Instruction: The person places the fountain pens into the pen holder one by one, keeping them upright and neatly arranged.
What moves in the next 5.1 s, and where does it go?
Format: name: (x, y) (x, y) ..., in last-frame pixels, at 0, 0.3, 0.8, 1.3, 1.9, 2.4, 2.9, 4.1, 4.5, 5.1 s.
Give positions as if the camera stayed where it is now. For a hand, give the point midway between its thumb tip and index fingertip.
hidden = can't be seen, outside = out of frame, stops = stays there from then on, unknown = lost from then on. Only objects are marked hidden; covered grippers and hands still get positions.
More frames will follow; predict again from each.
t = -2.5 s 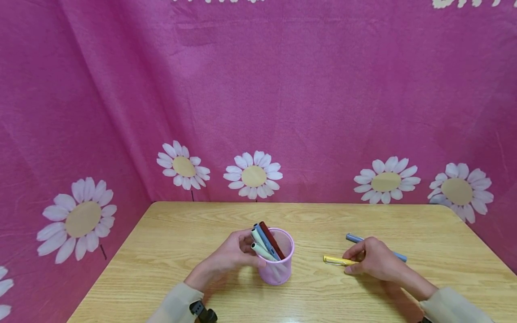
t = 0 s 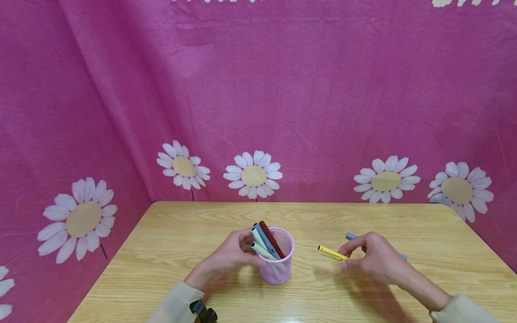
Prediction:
yellow fountain pen: (344, 258) (343, 258) (343, 257) (339, 253) (331, 246) (324, 242) (318, 238) (302, 224) (294, 222) (285, 227)
right hand: (338, 257) (337, 255) (335, 253) (331, 248) (324, 241) (319, 238) (313, 233) (300, 220) (292, 217) (284, 220)

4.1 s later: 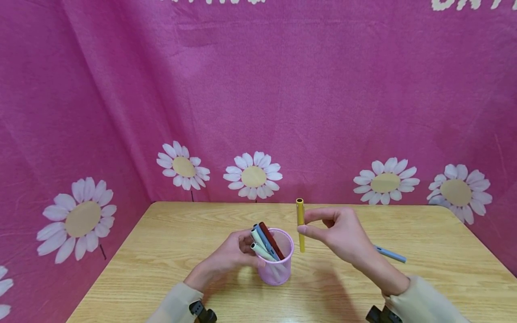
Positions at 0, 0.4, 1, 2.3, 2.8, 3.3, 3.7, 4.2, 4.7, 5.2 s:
yellow fountain pen: (301, 225) (294, 223) (285, 228) (280, 237) (272, 250) stops
right hand: (300, 221) (292, 219) (284, 221) (279, 232) (288, 232) (320, 233) (344, 236) (362, 239) (366, 240) (367, 243)

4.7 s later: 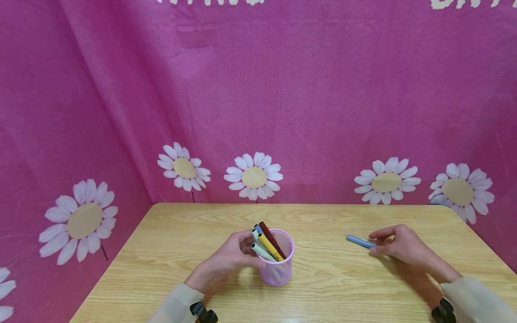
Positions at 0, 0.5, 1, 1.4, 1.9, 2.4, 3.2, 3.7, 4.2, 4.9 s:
light blue fountain pen: (376, 248) (376, 248) (373, 250) (369, 251) (363, 253) (360, 255) (356, 257) (351, 259) (350, 259) (347, 255)
right hand: (367, 240) (368, 243) (365, 245) (363, 246) (356, 249) (352, 251) (346, 253) (342, 255) (341, 256) (338, 252)

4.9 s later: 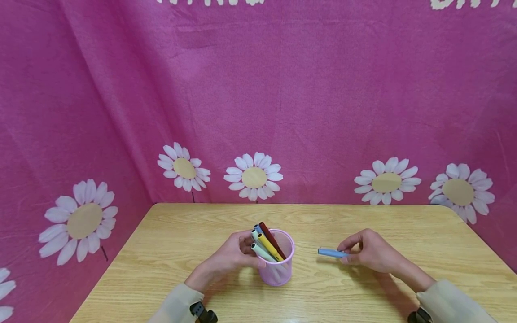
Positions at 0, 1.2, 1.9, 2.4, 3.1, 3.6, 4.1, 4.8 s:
light blue fountain pen: (347, 256) (335, 251) (325, 247) (315, 243) (298, 230) (288, 224) (281, 227) (283, 232)
right hand: (338, 253) (329, 248) (319, 242) (311, 237) (296, 225) (287, 218) (281, 220) (283, 225)

